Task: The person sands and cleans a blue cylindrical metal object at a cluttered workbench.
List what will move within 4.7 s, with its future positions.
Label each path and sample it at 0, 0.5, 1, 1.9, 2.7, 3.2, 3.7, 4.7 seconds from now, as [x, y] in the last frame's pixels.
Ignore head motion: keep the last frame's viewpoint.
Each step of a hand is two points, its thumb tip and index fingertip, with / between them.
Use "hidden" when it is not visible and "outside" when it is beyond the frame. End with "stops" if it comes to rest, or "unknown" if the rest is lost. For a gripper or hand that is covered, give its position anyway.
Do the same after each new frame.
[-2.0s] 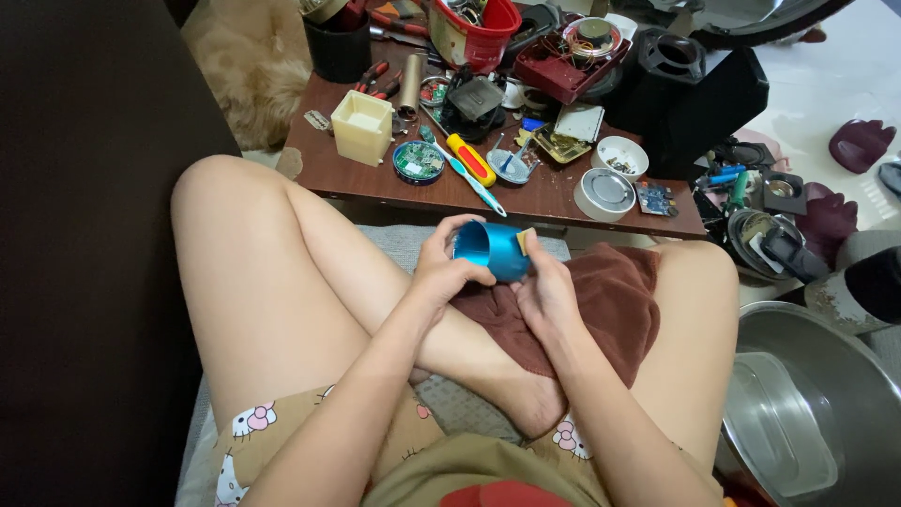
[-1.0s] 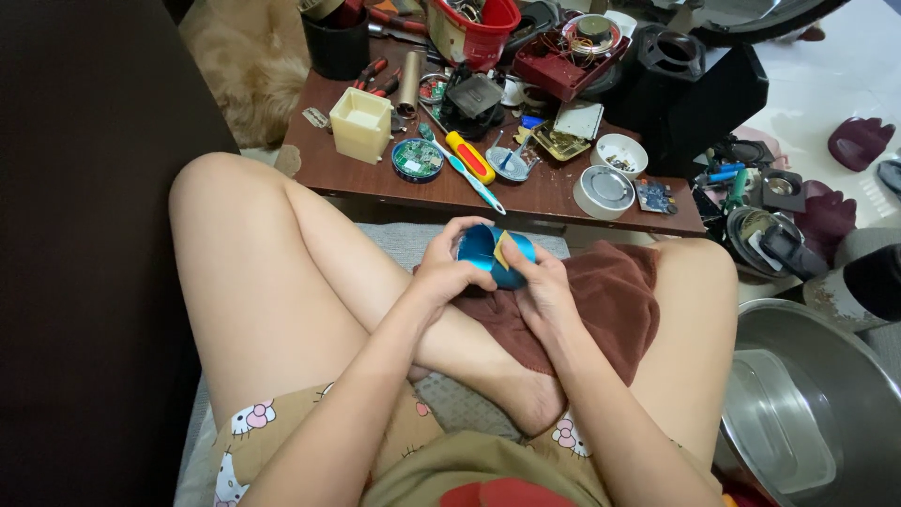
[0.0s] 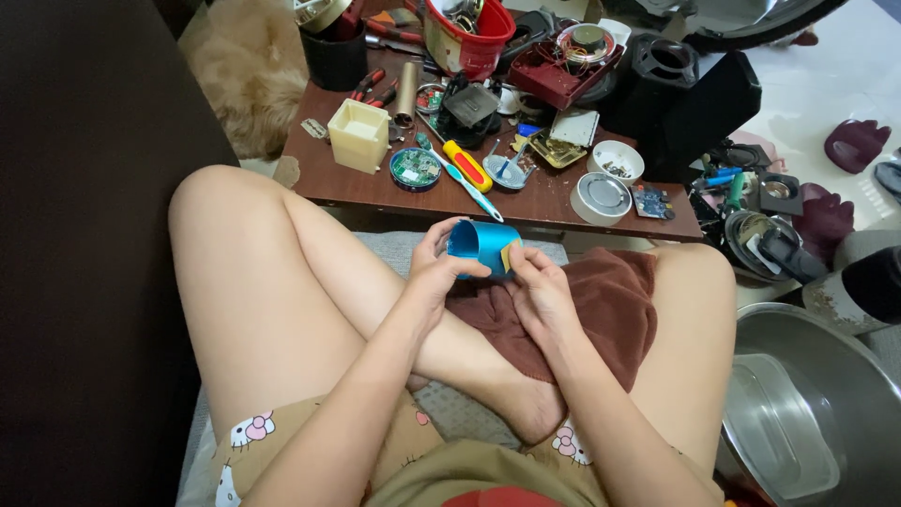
blue metal cylinder: [484, 249] [489, 258] [491, 258] [492, 237] [461, 234] [492, 241] [445, 257] [447, 275]
small yellow sandpaper piece: [510, 255] [495, 260] [509, 248] [558, 212] [555, 185] stops
brown cloth: [591, 311] [591, 311] [591, 311] [591, 311] [548, 324] [563, 288] [532, 305] [554, 302]
left hand: [484, 273]/[467, 222] [489, 285]/[480, 228] [492, 287]/[482, 228] [474, 235]/[469, 219] [434, 213]/[455, 216] [466, 232]/[481, 222] [444, 219]/[475, 215] [420, 217]/[458, 222]
right hand: [519, 249]/[514, 251] [504, 254]/[496, 250] [517, 246]/[502, 244] [551, 209]/[546, 212] [529, 272]/[524, 280] [468, 292]/[481, 212] [487, 233]/[482, 224] [445, 249]/[452, 217]

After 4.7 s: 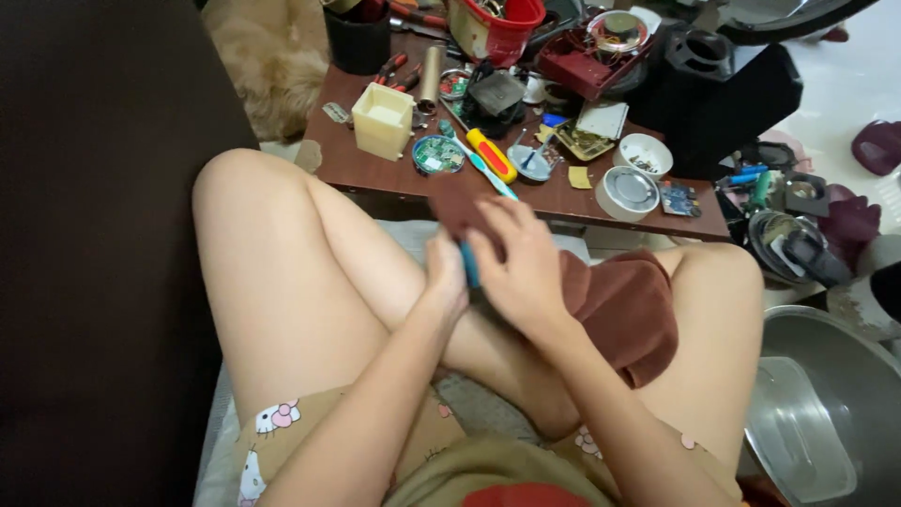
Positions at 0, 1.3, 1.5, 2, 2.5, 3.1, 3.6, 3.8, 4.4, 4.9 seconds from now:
blue metal cylinder: [470, 262] [458, 239] [467, 240] [473, 245] [478, 249] [505, 246] [511, 246] [525, 243] [523, 250] [507, 237]
brown cloth: [584, 293] [521, 285] [522, 283] [541, 286] [539, 284] [562, 291] [577, 296] [593, 300] [587, 295] [566, 285]
left hand: [445, 202]/[483, 208] [458, 206]/[498, 211] [470, 200]/[523, 213] [487, 217]/[504, 205] [498, 214]/[523, 232] [513, 221]/[525, 231] [528, 239]/[519, 225] [541, 259]/[526, 221] [525, 225]/[516, 247] [492, 204]/[523, 220]
right hand: [474, 236]/[482, 203] [451, 263]/[476, 251] [461, 265]/[482, 256] [490, 232]/[498, 233] [473, 269]/[499, 286] [515, 249]/[515, 255] [553, 232]/[538, 241] [584, 227]/[568, 228] [558, 244]/[555, 245] [495, 273]/[510, 266]

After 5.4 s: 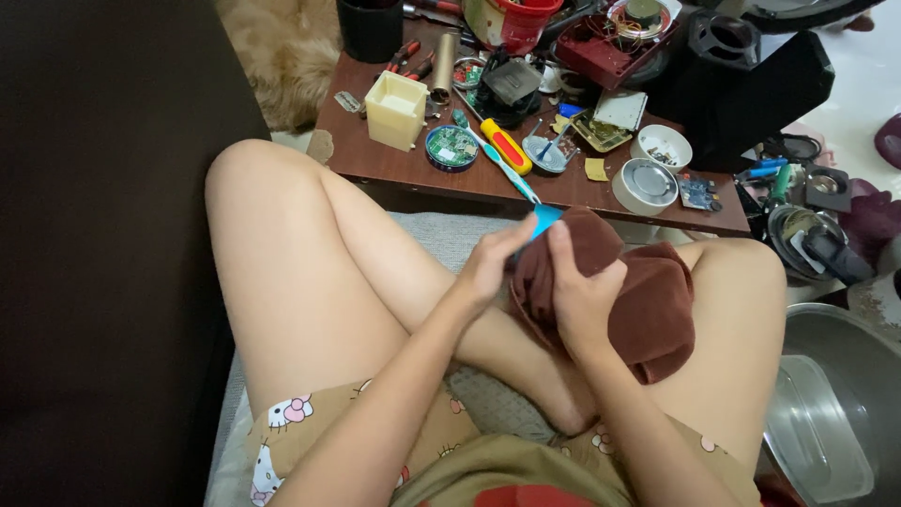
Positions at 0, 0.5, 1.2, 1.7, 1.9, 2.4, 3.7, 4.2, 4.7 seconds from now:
blue metal cylinder: [542, 224] [520, 244] [521, 241] [528, 241] [532, 237] [531, 215] [529, 235] [518, 223] [515, 224]
brown cloth: [619, 293] [613, 297] [607, 297] [623, 301] [624, 300] [607, 291] [620, 298] [597, 300] [597, 294]
left hand: [521, 219]/[546, 223] [523, 220]/[531, 225] [531, 221]/[528, 244] [543, 244]/[544, 219] [528, 218]/[535, 213] [528, 218]/[523, 217] [533, 251]/[534, 212] [509, 205]/[519, 211] [517, 226]/[520, 214]
right hand: [560, 229]/[561, 234] [539, 247]/[539, 248] [518, 259]/[530, 244] [571, 229]/[558, 225] [578, 228]/[568, 227] [515, 259]/[526, 239] [591, 224]/[567, 224] [491, 271]/[500, 256] [527, 246]/[526, 230]

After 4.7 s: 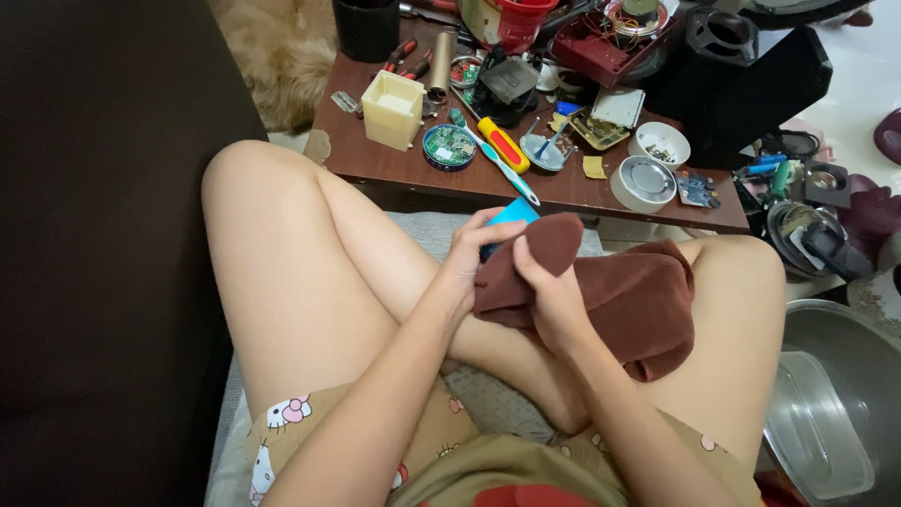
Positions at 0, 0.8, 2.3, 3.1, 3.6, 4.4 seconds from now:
blue metal cylinder: [511, 223] [526, 225] [504, 230] [488, 219] [487, 239] [471, 208]
brown cloth: [594, 293] [612, 293] [608, 295] [561, 276] [591, 286] [575, 341]
left hand: [513, 225]/[517, 213] [517, 226]/[506, 198] [511, 233]/[509, 206] [475, 190]/[501, 195] [468, 199]/[501, 187] [434, 180]/[478, 184]
right hand: [523, 245]/[523, 229] [578, 222]/[551, 222] [563, 217]/[539, 217] [585, 199]/[556, 226] [473, 242]/[499, 181] [536, 330]/[523, 318]

